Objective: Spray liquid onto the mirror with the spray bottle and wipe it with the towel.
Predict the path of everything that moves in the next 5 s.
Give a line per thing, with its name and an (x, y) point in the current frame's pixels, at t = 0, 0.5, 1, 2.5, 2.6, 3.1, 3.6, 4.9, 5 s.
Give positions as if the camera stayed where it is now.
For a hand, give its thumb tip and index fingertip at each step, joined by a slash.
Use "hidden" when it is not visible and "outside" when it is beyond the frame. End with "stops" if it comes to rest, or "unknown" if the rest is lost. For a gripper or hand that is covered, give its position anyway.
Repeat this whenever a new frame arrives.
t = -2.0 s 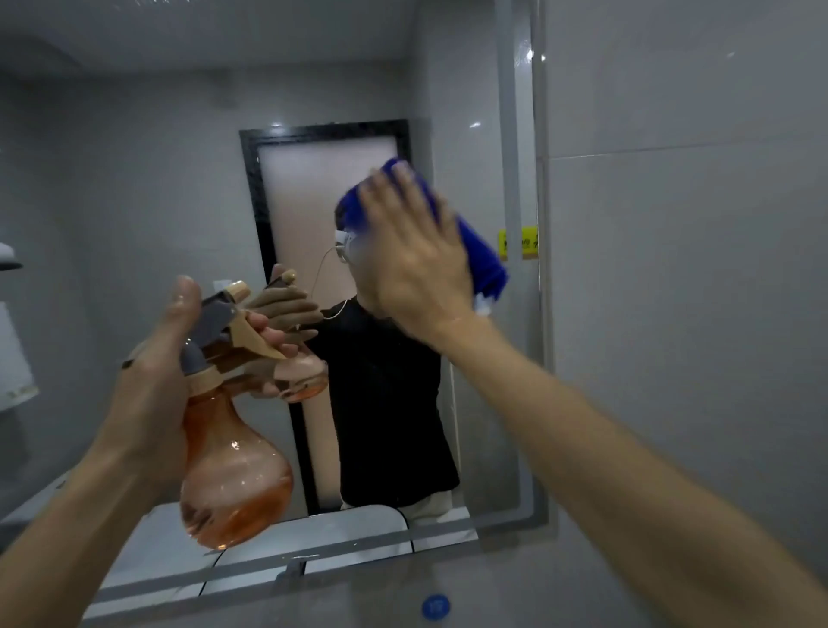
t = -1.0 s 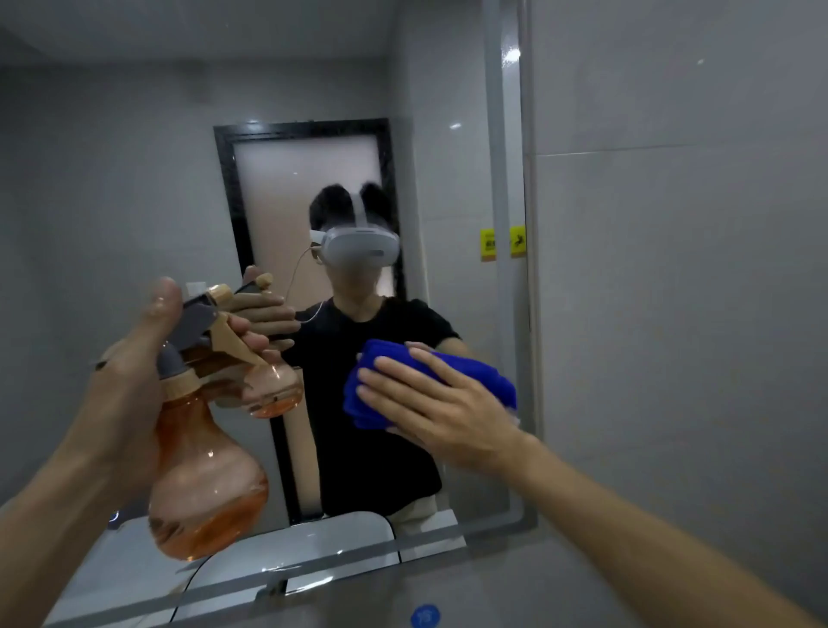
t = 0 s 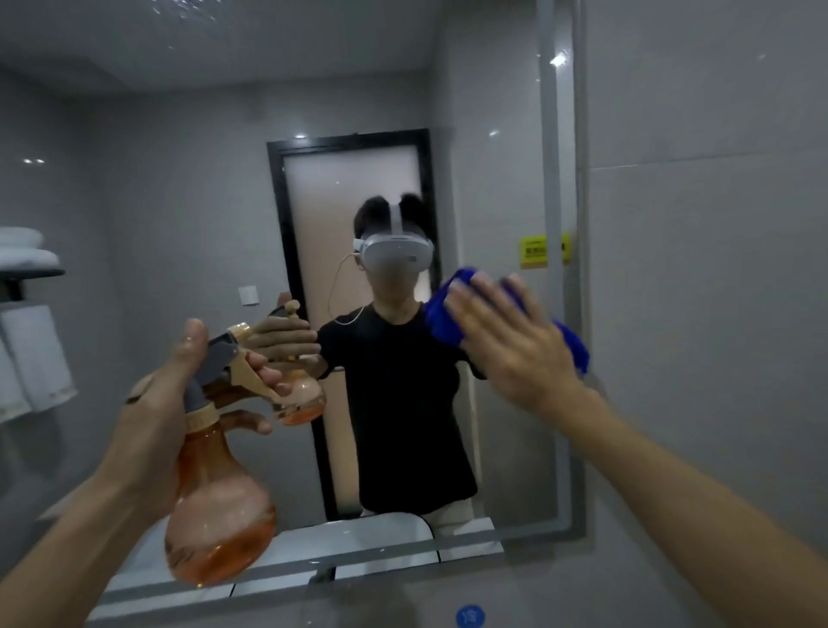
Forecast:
orange spray bottle: (213, 469) (23, 539) outside outside outside outside outside outside outside
blue towel: (502, 326) (484, 255) (329, 242) (353, 266) (310, 221) (191, 376) (193, 377) (8, 442) (56, 424)
left hand: (199, 326)/(269, 358) (11, 371)/(88, 414) outside outside outside outside outside outside outside
right hand: (470, 327)/(459, 289) (456, 233)/(468, 186) (288, 218)/(310, 167) (330, 234)/(354, 188) (278, 180)/(311, 138) (157, 396)/(128, 352) (158, 394)/(121, 349) (0, 465)/outside (53, 440)/(7, 405)

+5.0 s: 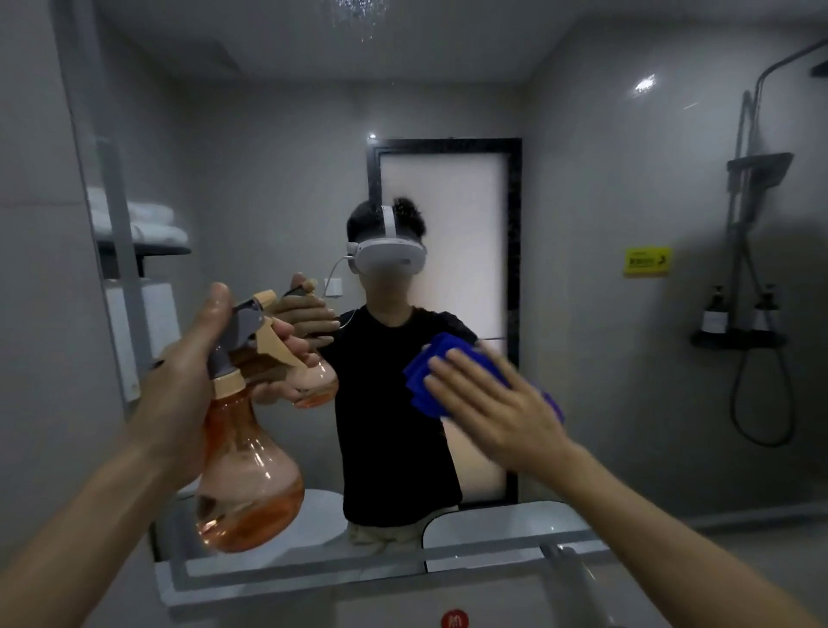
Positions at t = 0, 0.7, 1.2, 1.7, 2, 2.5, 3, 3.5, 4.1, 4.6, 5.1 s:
orange spray bottle: (241, 431) (200, 445) (165, 440) (126, 486) outside outside outside outside outside outside (77, 525)
blue towel: (479, 385) (396, 397) (486, 207) (408, 387) (405, 388) (386, 362) (210, 416) (278, 233) (244, 341) (188, 382) (385, 360)
left hand: (221, 293)/(291, 334) (176, 308)/(248, 341) (144, 307)/(221, 334) (121, 347)/(191, 373) (1, 373)/(96, 419) outside/(12, 400) outside outside outside outside (77, 372)/(165, 407)
right hand: (457, 400)/(440, 364) (366, 423)/(335, 392) (452, 171)/(479, 127) (372, 413)/(348, 374) (367, 409)/(344, 369) (352, 360)/(341, 313) (179, 450)/(132, 414) (227, 206)/(241, 156) (207, 346)/(177, 306) (153, 407)/(110, 368) (353, 371)/(333, 333)

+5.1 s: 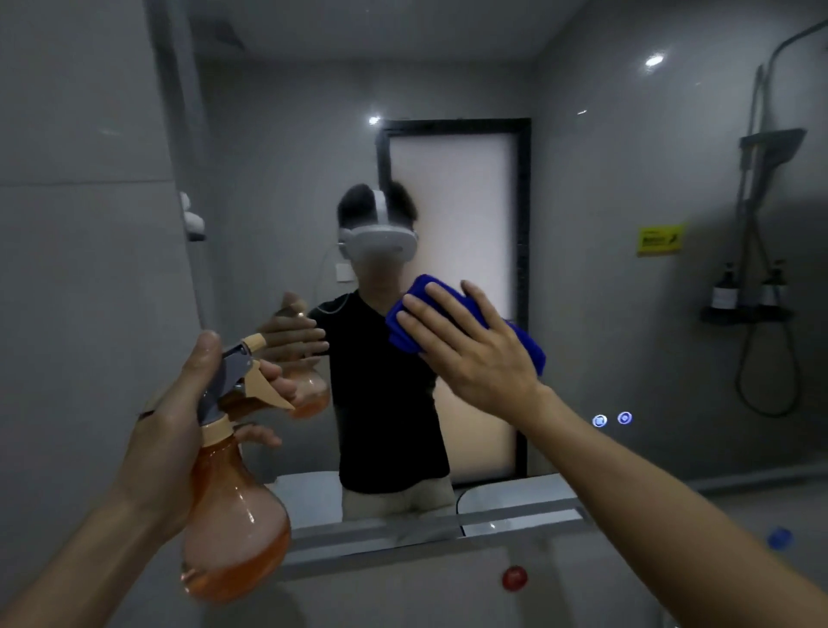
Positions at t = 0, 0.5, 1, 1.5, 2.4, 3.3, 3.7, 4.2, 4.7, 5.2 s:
orange spray bottle: (226, 479) (528, 475) (649, 467) (818, 475) outside outside outside outside (801, 544) (757, 558)
blue towel: (463, 329) (650, 301) (738, 300) outside outside outside outside (815, 443) outside (775, 362)
left hand: (211, 337)/(283, 372) (498, 333)/(534, 364) (651, 332)/(623, 363) (796, 356)/(782, 389) outside (782, 403)/(812, 434) (781, 403)/(779, 429) (797, 398)/(784, 423) (751, 432)/(752, 460) (712, 444)/(685, 457)
right hand: (430, 341)/(413, 304) (610, 312)/(606, 272) (721, 306)/(706, 272) outside outside outside outside (795, 449)/(785, 422) outside (750, 362)/(764, 327)

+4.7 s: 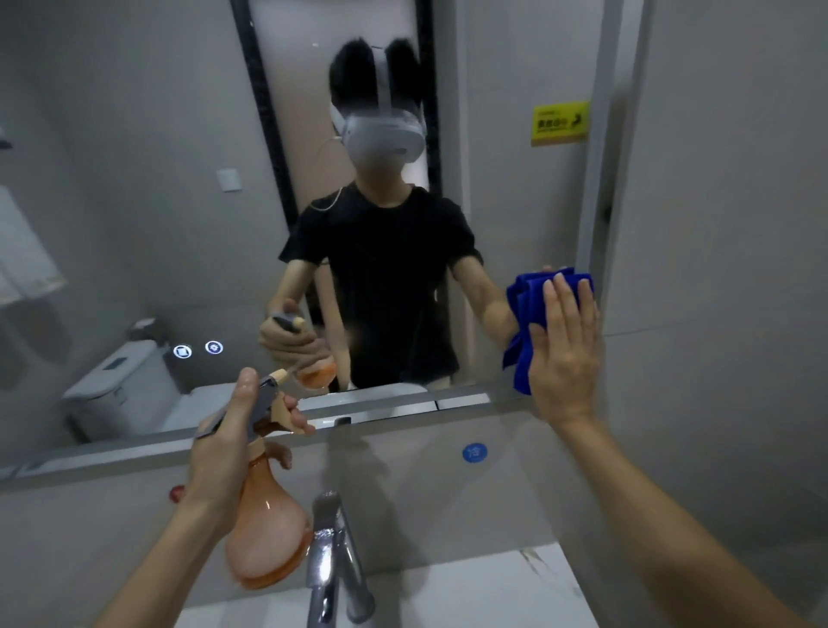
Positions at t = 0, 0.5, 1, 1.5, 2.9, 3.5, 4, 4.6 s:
orange spray bottle: (260, 486) (168, 505) (98, 526) (79, 536) outside outside outside outside
blue towel: (549, 329) (372, 279) (385, 331) (331, 410) (357, 403) (123, 430) (56, 268) (48, 279)
left hand: (252, 367)/(295, 393) (124, 387)/(192, 395) (55, 396)/(139, 415) (32, 409)/(122, 421) outside outside outside outside
right hand: (542, 316)/(558, 283) (354, 279)/(349, 235) (372, 325)/(351, 299) (306, 437)/(273, 418) (356, 416)/(312, 393) (106, 443)/(61, 425) (33, 260)/(12, 215) (37, 275)/outside

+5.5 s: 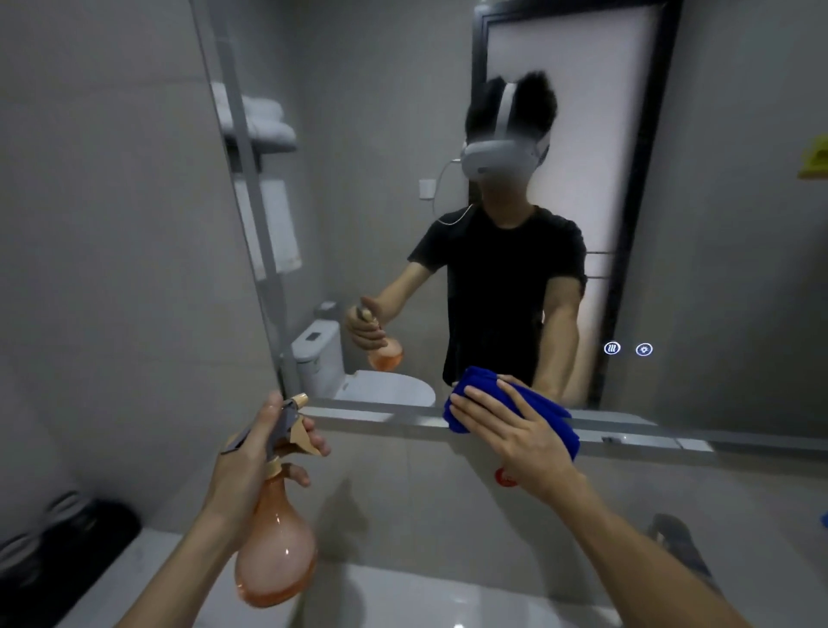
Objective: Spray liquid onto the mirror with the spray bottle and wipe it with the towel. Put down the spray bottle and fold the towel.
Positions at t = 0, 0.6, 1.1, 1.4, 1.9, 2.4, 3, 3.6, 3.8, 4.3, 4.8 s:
orange spray bottle: (274, 508) (206, 435) (171, 415) (216, 416) (209, 418) (191, 402) (187, 442) (253, 488) (252, 528) outside outside
blue towel: (511, 412) (437, 320) (366, 398) (467, 339) (394, 393) (407, 278) (368, 381) (540, 399) (519, 455) outside outside
left hand: (279, 395)/(312, 419) (214, 345)/(256, 372) (167, 330)/(211, 350) (217, 331)/(258, 352) (210, 331)/(251, 357) (186, 314)/(231, 340) (181, 345)/(237, 373) (270, 417)/(287, 416) (275, 450)/(293, 441) (303, 605)/(305, 586) outside
right hand: (512, 429)/(460, 396) (424, 303)/(429, 268) (353, 411)/(323, 393) (455, 328)/(460, 298) (384, 403)/(352, 381) (391, 257)/(407, 222) (352, 396)/(322, 372) (538, 407)/(512, 357) (516, 440)/(514, 397) (477, 610)/(483, 563) outside

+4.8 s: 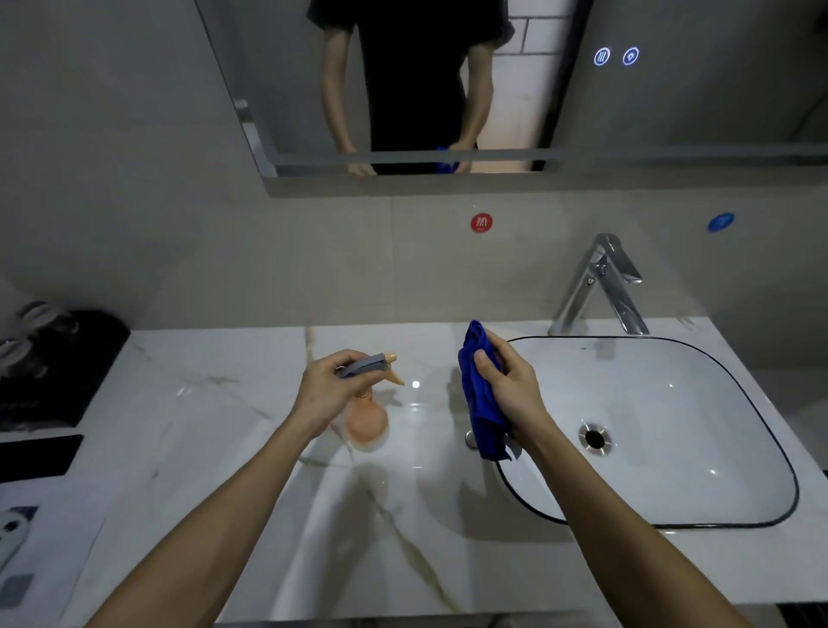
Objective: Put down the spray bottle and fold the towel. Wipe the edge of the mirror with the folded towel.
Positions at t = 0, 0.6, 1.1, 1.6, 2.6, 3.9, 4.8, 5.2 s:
orange spray bottle: (365, 404) (391, 396) (392, 406) (401, 400) (401, 400) hidden hidden hidden
blue towel: (483, 391) (491, 403) (491, 406) (474, 409) (567, 428) outside outside outside
left hand: (383, 376)/(376, 370) (400, 382)/(402, 373) (397, 391)/(397, 378) (463, 381)/(481, 371) (516, 440)/(532, 388) (821, 161)/outside outside outside
right hand: (478, 354)/(479, 331) (488, 365)/(486, 346) (492, 363)/(478, 362) (481, 357)/(467, 361) (603, 416)/(578, 380) outside outside outside

